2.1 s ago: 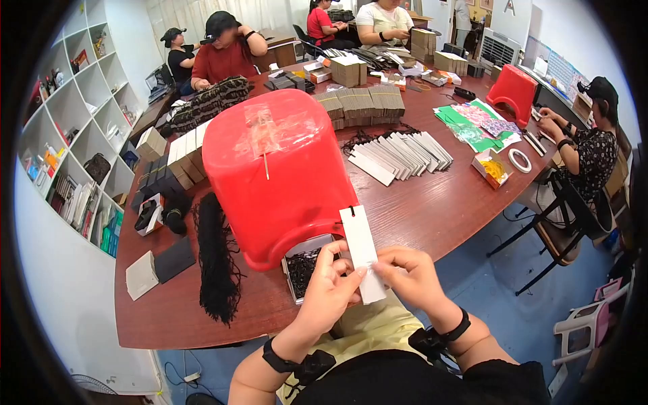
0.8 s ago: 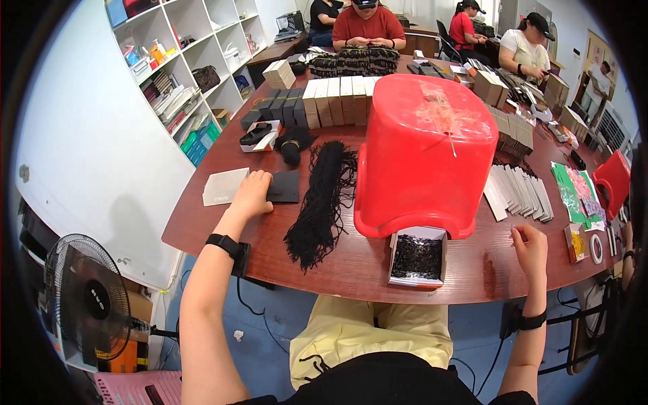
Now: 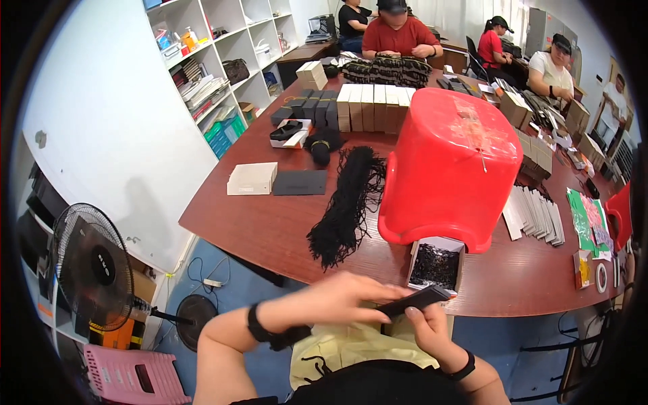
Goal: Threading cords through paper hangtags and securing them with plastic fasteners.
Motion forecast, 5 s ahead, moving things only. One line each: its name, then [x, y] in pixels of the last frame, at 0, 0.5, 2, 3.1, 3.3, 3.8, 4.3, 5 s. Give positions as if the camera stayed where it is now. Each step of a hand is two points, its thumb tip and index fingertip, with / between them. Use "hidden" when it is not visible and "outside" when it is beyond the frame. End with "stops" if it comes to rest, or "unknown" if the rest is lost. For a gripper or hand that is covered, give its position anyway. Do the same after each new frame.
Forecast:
bunch of black hangtags: [413, 301] [455, 307] [492, 213] [475, 230] [486, 240] [477, 245] [471, 234] [493, 208]
bunch of light grey hangtags: [252, 177] [261, 175] [410, 203] [406, 200] [428, 200] [429, 211] [416, 204] [412, 185]
left hand: [385, 322]/[396, 297] [247, 187]/[252, 173] [431, 220]/[418, 194] [428, 208]/[404, 187] [455, 216]/[429, 190] [453, 229]/[437, 212] [443, 219]/[425, 202] [433, 197]/[411, 177]
right hand: [408, 306]/[395, 293] [464, 304]/[448, 300] [480, 220]/[487, 205] [461, 246]/[468, 231] [473, 250]/[485, 225] [463, 250]/[478, 228] [457, 242]/[467, 223] [485, 206]/[497, 193]

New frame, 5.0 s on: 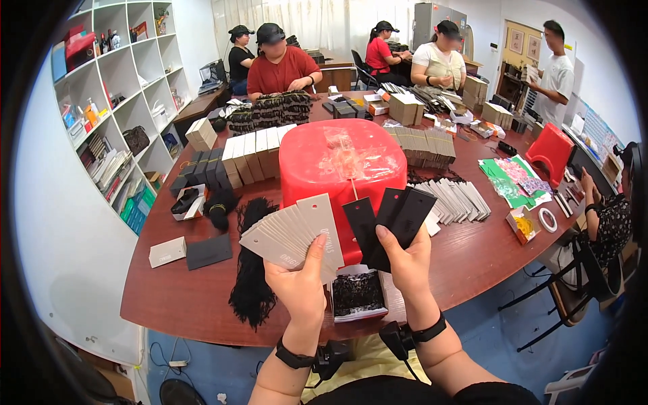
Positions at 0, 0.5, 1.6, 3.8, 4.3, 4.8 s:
bunch of black hangtags: [389, 225] [388, 209] [376, 221] [376, 209] stops
bunch of light grey hangtags: [295, 235] [321, 231] [314, 218] [310, 215] [314, 240] [318, 224]
left hand: [321, 238]/[293, 226] [342, 237]/[318, 217] [338, 225]/[319, 210] [336, 217]/[320, 207] [338, 254]/[305, 236] [343, 232]/[325, 212]
right hand: [378, 228]/[389, 210] [374, 212]/[382, 196] [364, 228]/[364, 219] [368, 215]/[381, 205] [367, 219]/[381, 208] [363, 215]/[376, 203]

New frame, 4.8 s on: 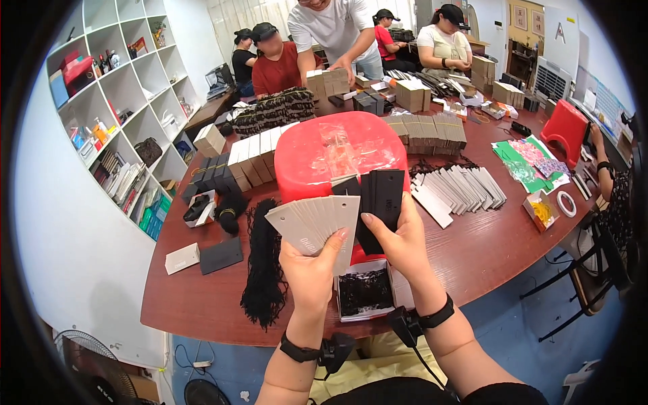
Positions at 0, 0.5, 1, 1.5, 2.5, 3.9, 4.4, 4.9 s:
bunch of black hangtags: [376, 206] [398, 204] [383, 212] [374, 219] [382, 207] stops
bunch of light grey hangtags: [316, 226] [317, 217] [316, 213] [287, 230] [326, 216] [305, 226] [317, 221] [324, 217]
left hand: [343, 232]/[323, 213] [345, 221]/[323, 205] [346, 219]/[323, 205] [316, 225]/[302, 221] [356, 224]/[341, 206] [332, 228]/[307, 216] [353, 231]/[334, 212] [350, 220]/[338, 208]
right hand: [365, 213]/[379, 199] [385, 208]/[392, 195] [376, 219]/[376, 213] [371, 223]/[370, 217] [372, 211]/[370, 207] [372, 214]/[376, 205] [370, 211]/[373, 202] [369, 213]/[370, 200]

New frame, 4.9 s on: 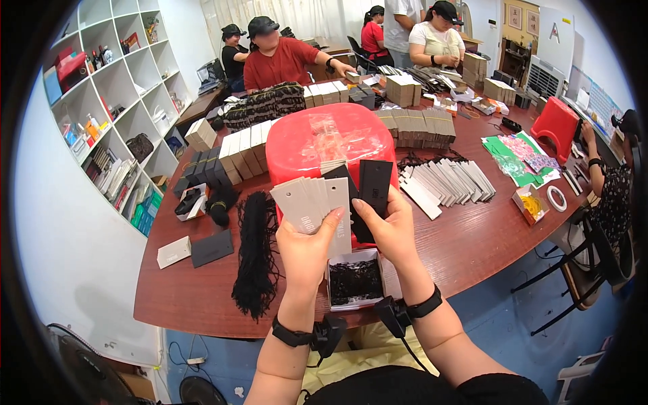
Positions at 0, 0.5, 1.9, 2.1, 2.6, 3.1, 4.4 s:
bunch of black hangtags: [369, 193] [376, 210] [363, 204] [362, 199] [361, 198] [367, 194] [347, 203]
bunch of light grey hangtags: [312, 206] [298, 200] [295, 200] [289, 202] [294, 213] [304, 202] [304, 209]
left hand: [337, 208]/[326, 197] [334, 202]/[319, 193] [334, 208]/[320, 193] [330, 206]/[317, 196] [334, 221]/[301, 201] [334, 208]/[321, 192] [342, 214]/[318, 196]
right hand: [356, 202]/[357, 190] [367, 225]/[367, 209] [358, 209]/[362, 196] [356, 203]/[362, 193] [356, 201]/[360, 189] [353, 201]/[359, 192] [344, 206]/[348, 221]

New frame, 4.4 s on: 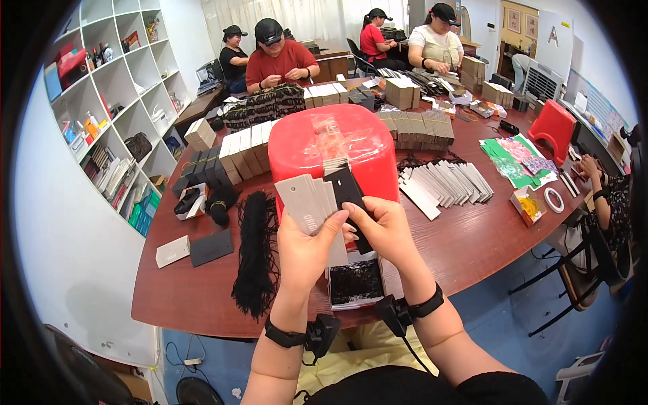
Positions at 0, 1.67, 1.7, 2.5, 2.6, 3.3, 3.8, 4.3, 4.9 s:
bunch of black hangtags: [349, 202] [360, 209] stops
bunch of light grey hangtags: [310, 206] [183, 249] [180, 250] [180, 251] [172, 255] stops
single black cord: hidden hidden hidden hidden hidden [278, 266] [297, 291] [291, 283] [297, 280]
left hand: [344, 213]/[320, 195] [196, 263]/[186, 250] [184, 264]/[174, 251] [179, 265]/[176, 245] [191, 260]/[188, 244] [282, 273]/[281, 267] [339, 306]/[340, 292] [332, 285]/[335, 276] [343, 275]/[345, 270]
right hand: [346, 205]/[349, 220] [372, 202]/[397, 214] [374, 202]/[398, 213] [398, 235]/[409, 236] [402, 241]/[412, 241] [419, 274]/[422, 271] [359, 287]/[358, 274] [361, 278]/[358, 274] [362, 264]/[359, 260]

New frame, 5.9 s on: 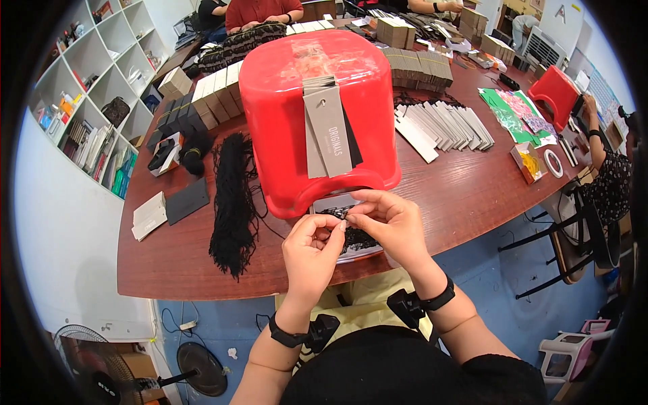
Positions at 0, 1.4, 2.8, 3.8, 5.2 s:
single black cord: [288, 237] [346, 256] [352, 248] [343, 247] [366, 269]
small black plastic fastener: [345, 218] [340, 247] [358, 246] [346, 238] [357, 261]
left hand: [341, 227]/[339, 226] [328, 246]/[341, 247] [337, 251]/[345, 242] [337, 255]/[342, 241] [354, 268]/[362, 257]
right hand: [356, 216]/[353, 195] [344, 278]/[357, 298] [366, 250]/[361, 236] [374, 220]/[366, 223] [357, 243]/[360, 258]

